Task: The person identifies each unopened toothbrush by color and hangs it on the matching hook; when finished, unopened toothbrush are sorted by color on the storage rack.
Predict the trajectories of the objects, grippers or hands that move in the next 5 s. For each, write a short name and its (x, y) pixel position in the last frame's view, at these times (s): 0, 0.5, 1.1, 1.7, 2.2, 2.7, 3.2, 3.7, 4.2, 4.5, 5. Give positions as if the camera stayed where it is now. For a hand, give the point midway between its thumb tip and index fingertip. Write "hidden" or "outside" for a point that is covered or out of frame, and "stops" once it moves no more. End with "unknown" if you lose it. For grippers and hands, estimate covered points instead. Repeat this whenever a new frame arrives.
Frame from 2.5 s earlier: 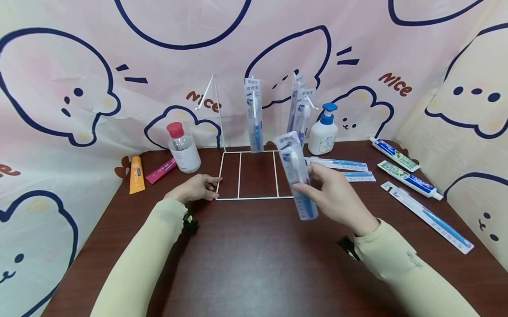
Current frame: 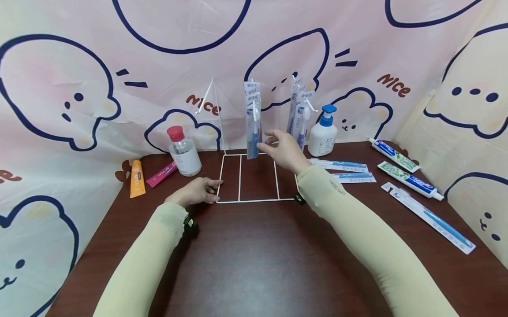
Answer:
packaged blue toothbrush: (427, 216) (427, 216) (424, 213) (422, 209) (395, 192) (309, 181) (268, 163) (264, 157) (260, 146) (259, 141) (257, 137)
right hand: (257, 139) (324, 175) (415, 208) (414, 210) (385, 192) (301, 183) (258, 164) (255, 155) (252, 145) (251, 140) (249, 139)

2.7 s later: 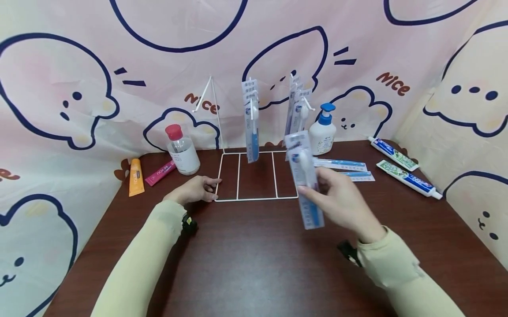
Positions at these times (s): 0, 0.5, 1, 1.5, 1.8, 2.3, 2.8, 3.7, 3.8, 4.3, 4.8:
packaged blue toothbrush: (306, 180) (264, 162) (261, 156) (258, 145) (257, 139) (255, 136) stops
packaged blue toothbrush: (340, 177) (340, 177) (340, 177) (340, 177) (340, 177) (340, 177) (340, 177) (337, 178) (338, 178) (338, 185) (339, 192)
right hand: (297, 182) (255, 163) (252, 154) (250, 144) (248, 139) (246, 138) (260, 154) (333, 175) (332, 177) (334, 186) (333, 194)

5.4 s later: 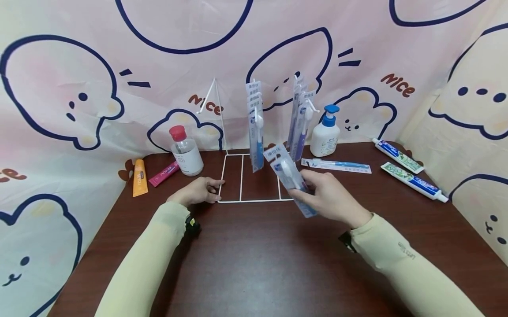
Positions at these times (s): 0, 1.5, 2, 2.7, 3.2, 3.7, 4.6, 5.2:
packaged blue toothbrush: (292, 181) (261, 145) (261, 141) stops
packaged blue toothbrush: (337, 166) (337, 166) (337, 166) (337, 166) (335, 165) (335, 167) (352, 181) (313, 187)
right hand: (286, 189) (253, 147) (253, 147) (295, 179) (335, 162) (328, 166) (342, 181) (306, 186)

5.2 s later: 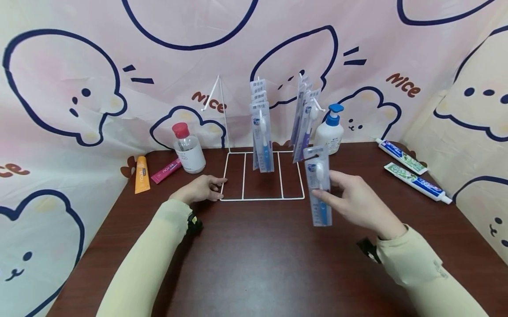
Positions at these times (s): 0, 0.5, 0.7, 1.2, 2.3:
packaged blue toothbrush: (318, 187) (276, 165) (271, 158) (266, 155) (263, 146)
right hand: (310, 186) (265, 164) (259, 155) (256, 149) (254, 145)

